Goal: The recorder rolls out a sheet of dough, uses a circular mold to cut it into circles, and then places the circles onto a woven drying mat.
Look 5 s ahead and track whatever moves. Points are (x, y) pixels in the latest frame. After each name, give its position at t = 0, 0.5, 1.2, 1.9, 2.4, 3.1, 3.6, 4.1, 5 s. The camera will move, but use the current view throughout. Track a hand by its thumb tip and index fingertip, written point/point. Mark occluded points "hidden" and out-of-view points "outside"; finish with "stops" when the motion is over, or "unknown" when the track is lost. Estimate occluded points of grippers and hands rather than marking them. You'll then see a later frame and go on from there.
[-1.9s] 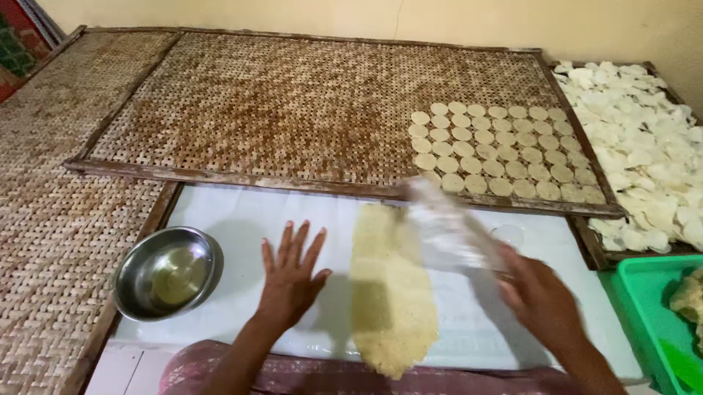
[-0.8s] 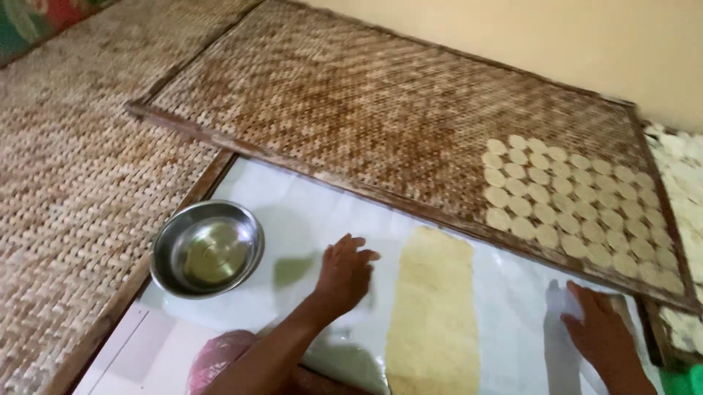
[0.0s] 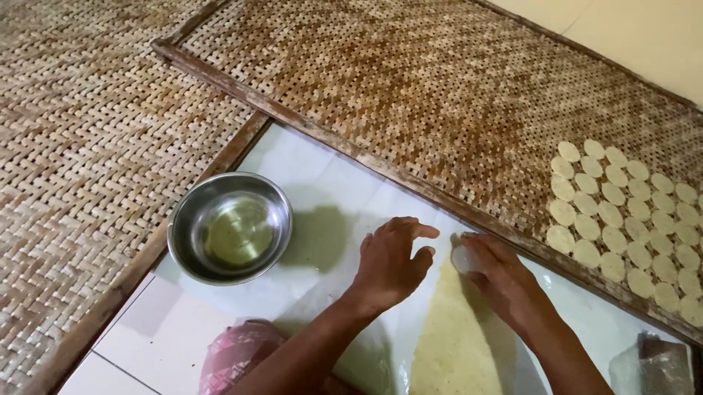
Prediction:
small translucent round plastic mold: (466, 258) (459, 253) (462, 257) (474, 258) (477, 256) (507, 272) (495, 271) stops
left hand: (427, 254)/(433, 239) (424, 256)/(434, 240) (421, 254)/(430, 236) (434, 267)/(443, 250) (439, 269)/(450, 251) (422, 249)/(428, 228) (427, 253)/(432, 232) (428, 249)/(436, 231) (431, 255)/(437, 236)
right hand: (470, 265)/(463, 243) (460, 270)/(468, 234) (466, 271)/(456, 241) (462, 265)/(470, 238) (458, 264)/(473, 242) (507, 292)/(497, 251) (497, 297)/(482, 253) (488, 286)/(487, 254) (483, 273)/(503, 260)

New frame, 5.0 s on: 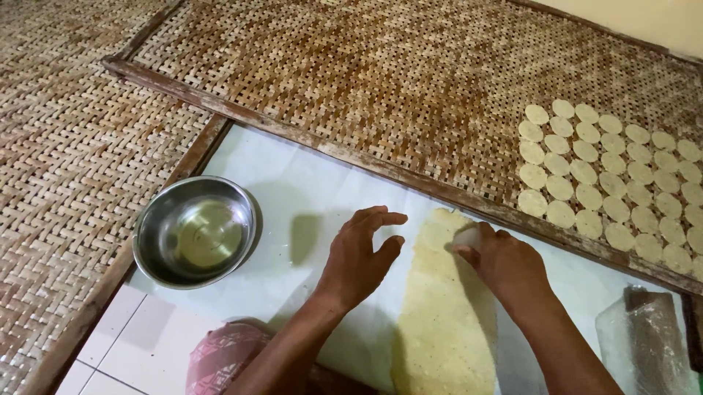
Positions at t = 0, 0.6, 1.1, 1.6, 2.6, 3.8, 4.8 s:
small translucent round plastic mold: (466, 241) (469, 246) (434, 268) (429, 262) (432, 265) (497, 282) (434, 264)
right hand: (462, 249)/(483, 234) (467, 263)/(463, 229) (437, 288)/(432, 248) (422, 278)/(438, 240) (453, 285)/(424, 263) (505, 305)/(498, 261) (448, 291)/(428, 245)

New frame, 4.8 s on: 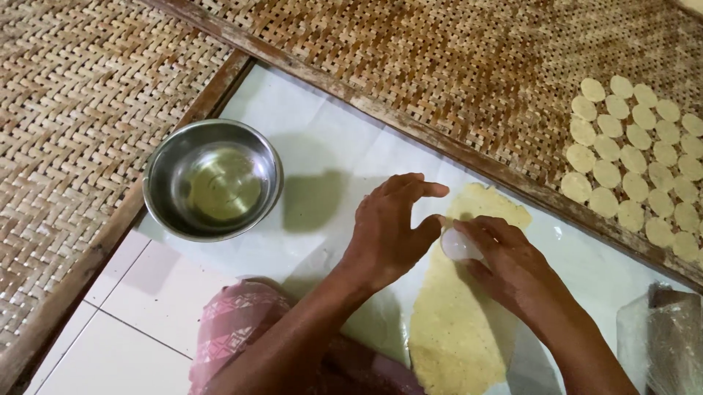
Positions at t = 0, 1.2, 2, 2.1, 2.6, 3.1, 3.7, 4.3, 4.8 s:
small translucent round plastic mold: (459, 244) (461, 238) (496, 260) (493, 258) (487, 255) (487, 255) (488, 256) (542, 245) (481, 283)
right hand: (471, 272)/(456, 223) (455, 251)/(476, 224) (505, 286)/(500, 239) (502, 283)/(497, 238) (488, 276)/(502, 235) (491, 273)/(506, 236) (528, 278)/(481, 252) (549, 255)/(551, 235) (483, 309)/(479, 253)

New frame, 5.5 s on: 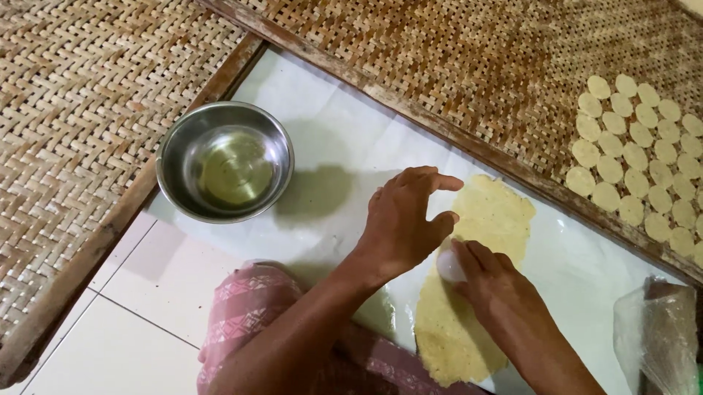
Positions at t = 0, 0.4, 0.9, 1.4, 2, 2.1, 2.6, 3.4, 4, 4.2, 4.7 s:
small translucent round plastic mold: (453, 264) (451, 264) (456, 264) (455, 267) (529, 251) (547, 268) (497, 285) (486, 277) (487, 278) (487, 278) (493, 282)
right hand: (463, 290)/(458, 244) (461, 291)/(453, 246) (443, 285)/(469, 246) (471, 293)/(449, 255) (530, 278)/(537, 230) (547, 295)/(555, 244) (503, 312)/(499, 264) (485, 305)/(491, 255) (489, 307)/(490, 256) (483, 302)/(495, 254) (496, 303)/(497, 262)

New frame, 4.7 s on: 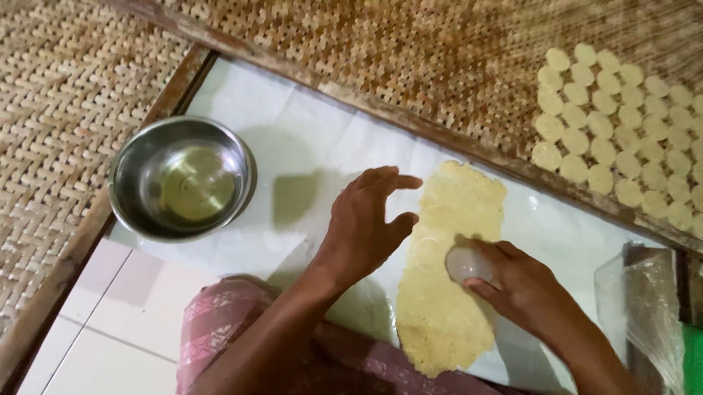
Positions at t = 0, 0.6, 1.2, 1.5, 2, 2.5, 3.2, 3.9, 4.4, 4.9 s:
small translucent round plastic mold: (467, 264) (537, 276) (430, 290) (426, 288) (426, 286) (427, 285) (426, 287) (435, 284) (490, 281) (476, 300)
left hand: (409, 220)/(415, 185) (411, 217)/(404, 208) (410, 210)/(413, 215) (413, 214)/(410, 214) (408, 219)/(411, 214) (408, 223)/(414, 216) (407, 223)/(415, 214) (407, 227)/(414, 215) (406, 225)/(413, 214) (412, 225)/(412, 225)
right hand: (470, 285)/(470, 243) (539, 309)/(540, 252) (435, 317)/(426, 266) (433, 313)/(420, 261) (445, 318)/(430, 286) (421, 302)/(446, 269) (428, 317)/(416, 260) (443, 319)/(414, 289) (493, 311)/(492, 256) (479, 334)/(478, 281)

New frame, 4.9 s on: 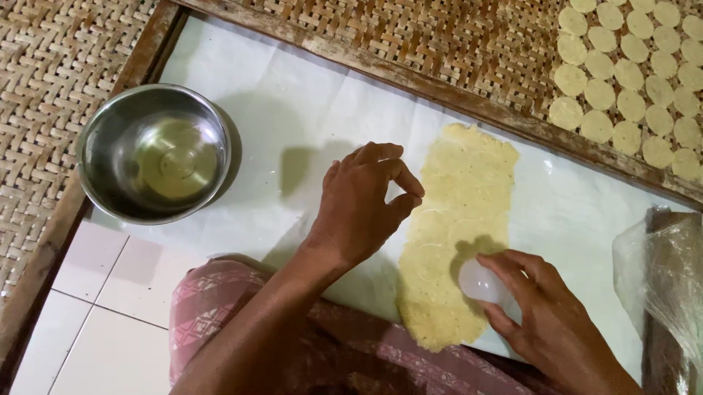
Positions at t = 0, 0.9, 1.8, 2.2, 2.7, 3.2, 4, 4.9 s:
small translucent round plastic mold: (482, 280) (421, 264) (430, 263) (522, 261) (513, 263) (473, 278) (471, 277) (506, 268)
left hand: (411, 201)/(412, 202) (405, 204)/(403, 205) (407, 211)/(410, 209) (410, 202)/(411, 212) (412, 202)/(410, 207) (410, 205)/(410, 208) (410, 209)/(411, 213) (416, 207)/(405, 215)
right hand: (484, 315)/(485, 260) (437, 292)/(414, 245) (423, 285)/(446, 244) (523, 292)/(527, 236) (516, 292)/(517, 238) (476, 310)/(472, 257) (481, 311)/(474, 250) (505, 288)/(507, 244)

